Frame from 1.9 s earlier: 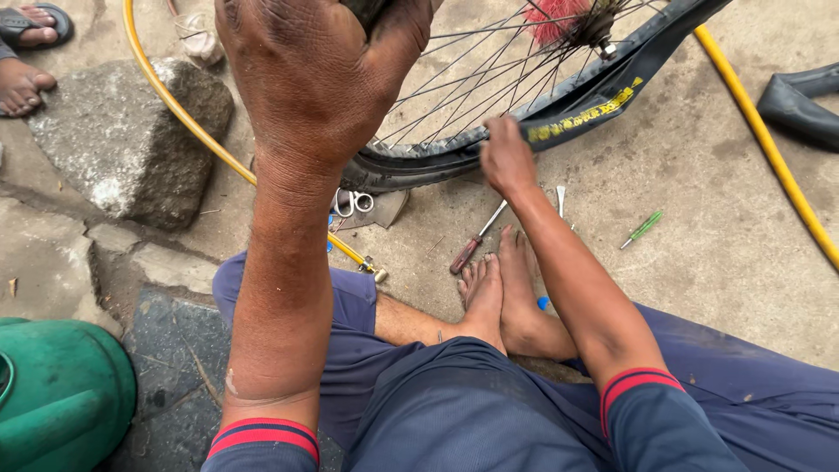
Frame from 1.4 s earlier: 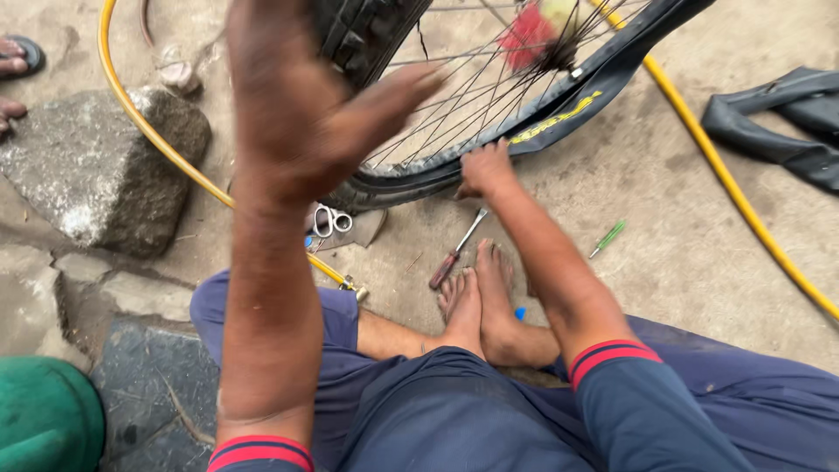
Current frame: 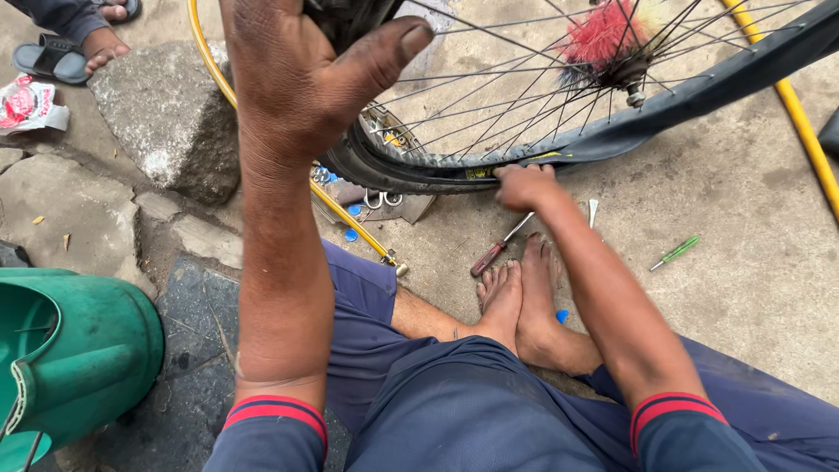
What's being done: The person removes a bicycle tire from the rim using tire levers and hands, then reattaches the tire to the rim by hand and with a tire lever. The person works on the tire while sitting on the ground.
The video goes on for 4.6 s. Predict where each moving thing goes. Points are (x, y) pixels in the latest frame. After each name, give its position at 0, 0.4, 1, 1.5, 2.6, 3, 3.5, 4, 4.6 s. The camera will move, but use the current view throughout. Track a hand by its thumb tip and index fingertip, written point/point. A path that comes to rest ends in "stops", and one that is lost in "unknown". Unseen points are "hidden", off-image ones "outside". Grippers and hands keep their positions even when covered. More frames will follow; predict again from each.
bicycle wheel with black knobby tire: (564, 72) (565, 77) (569, 83) (565, 102) (600, 21) outside (559, 60) (567, 71) outside
left hand: (412, 55)/outside (403, 32)/outside (402, 102)/outside (410, 77)/(358, 32) (415, 15)/outside (394, 25)/outside (424, 17)/outside outside outside
right hand: (493, 195)/(495, 180) (429, 214)/(435, 171) (425, 216)/(428, 190) (439, 212)/(443, 181) (579, 149)/(594, 142) (662, 114)/(684, 54) unknown

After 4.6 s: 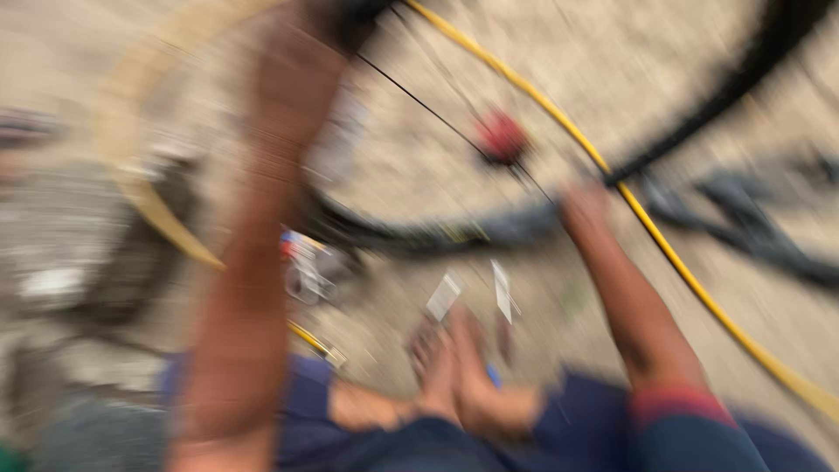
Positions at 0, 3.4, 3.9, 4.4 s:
bicycle wheel with black knobby tire: (524, 118) (533, 170) (518, 176) (518, 137)
right hand: (567, 191)/(572, 195) (595, 234)/(618, 214) (513, 271)/(537, 244) (424, 277)/(442, 266)

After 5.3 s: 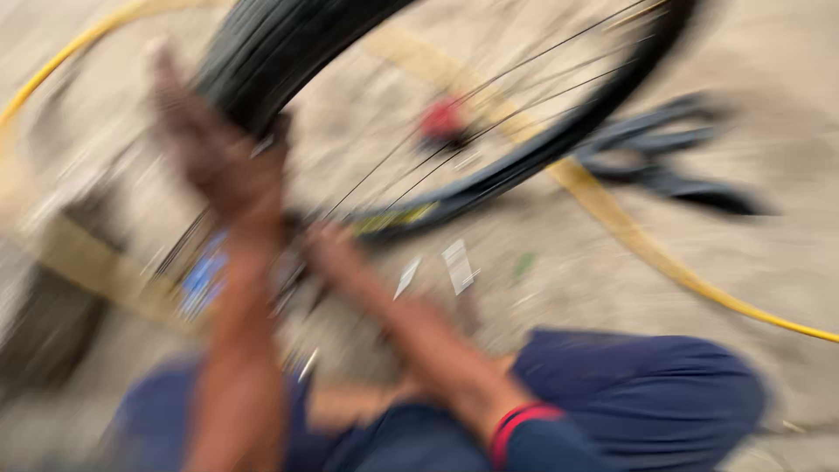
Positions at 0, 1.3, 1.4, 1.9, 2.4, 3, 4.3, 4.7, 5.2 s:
bicycle wheel with black knobby tire: (439, 111) (393, 160) (393, 162) (386, 160) (410, 142) (584, 162) (578, 86) (571, 92) (584, 94)
left hand: (283, 120)/(173, 67) (213, 227)/(117, 169) (211, 227)/(116, 174) (200, 239)/(113, 198) (223, 232)/(154, 177) (505, 271)/(512, 248) (542, 275)/(497, 206) (543, 266)/(509, 205) (548, 267)/(507, 204)
right hand: (311, 256)/(313, 243) (278, 280)/(291, 255) (284, 286)/(294, 255) (278, 290)/(287, 245) (289, 282)/(303, 264) (589, 247)/(672, 199) (611, 139)/(611, 90) (624, 132)/(619, 89) (625, 134)/(612, 94)

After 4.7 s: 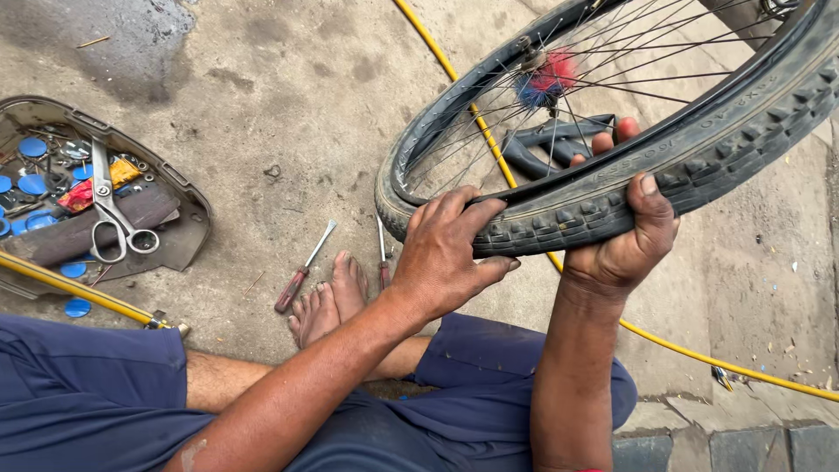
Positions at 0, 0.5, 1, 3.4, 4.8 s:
bicycle wheel with black knobby tire: (603, 118) (615, 125) (599, 127) (534, 117) outside
metal tire lever with dark red handle: (383, 256) (383, 256) (383, 256) (370, 262) (436, 33)
left hand: (510, 272)/(496, 203) (515, 274)/(498, 203) (513, 266)/(489, 207) (541, 37)/(550, 18) (284, 3)/outside
right hand: (643, 178)/(642, 133) (643, 180)/(635, 136) (633, 173)/(628, 131) (362, 268)/(370, 261) (496, 26)/(492, 50)

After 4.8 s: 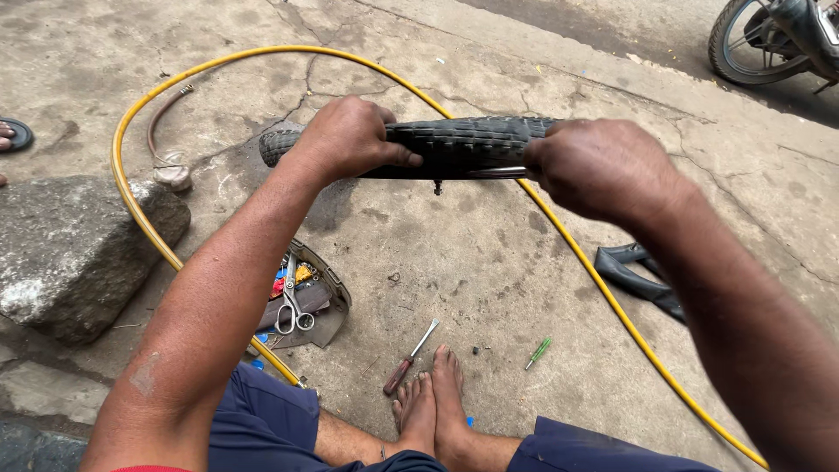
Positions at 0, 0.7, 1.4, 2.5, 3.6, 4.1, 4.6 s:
bicycle wheel with black knobby tire: (439, 148) (448, 156) (457, 137) (454, 138) (495, 158) (559, 181) (549, 170)
metal tire lever with dark red handle: (505, 172) (508, 193) (515, 173) (557, 187) (540, 385) stops
left hand: (416, 168)/(384, 150) (417, 168)/(388, 152) (441, 154)/(411, 133) (449, 153)/(414, 133) (483, 132)/(452, 43) (498, 155)/(498, 103) (516, 161)/(498, 60)
right hand: (542, 163)/(546, 177) (540, 200)/(543, 205) (549, 187)/(550, 189) (570, 210)/(581, 217) (441, 287)/(442, 269) (450, 230)/(459, 194) (426, 196)/(436, 162)

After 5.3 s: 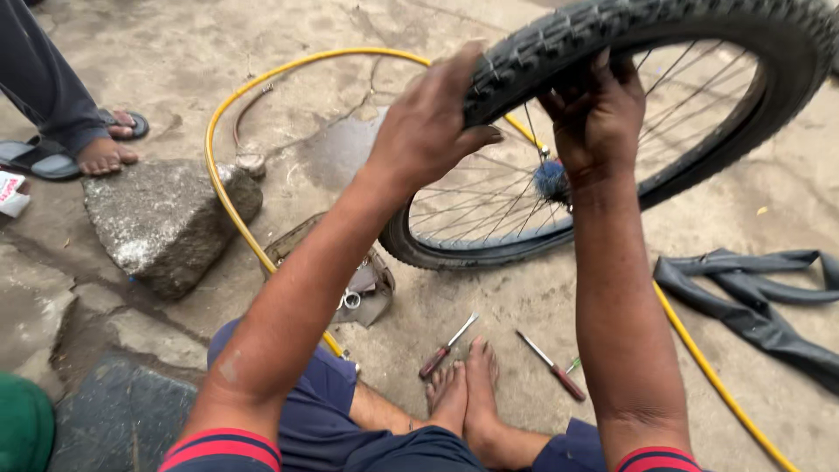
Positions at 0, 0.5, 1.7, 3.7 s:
bicycle wheel with black knobby tire: (590, 138) (544, 172) (554, 169) (558, 194)
left hand: (488, 138)/(463, 58) (450, 127)/(438, 122) (496, 163)/(457, 71) (439, 142)/(425, 137)
right hand: (605, 47)/(597, 29) (446, 215)/(450, 187) (645, 57)/(620, 44) (403, 209)/(411, 181)

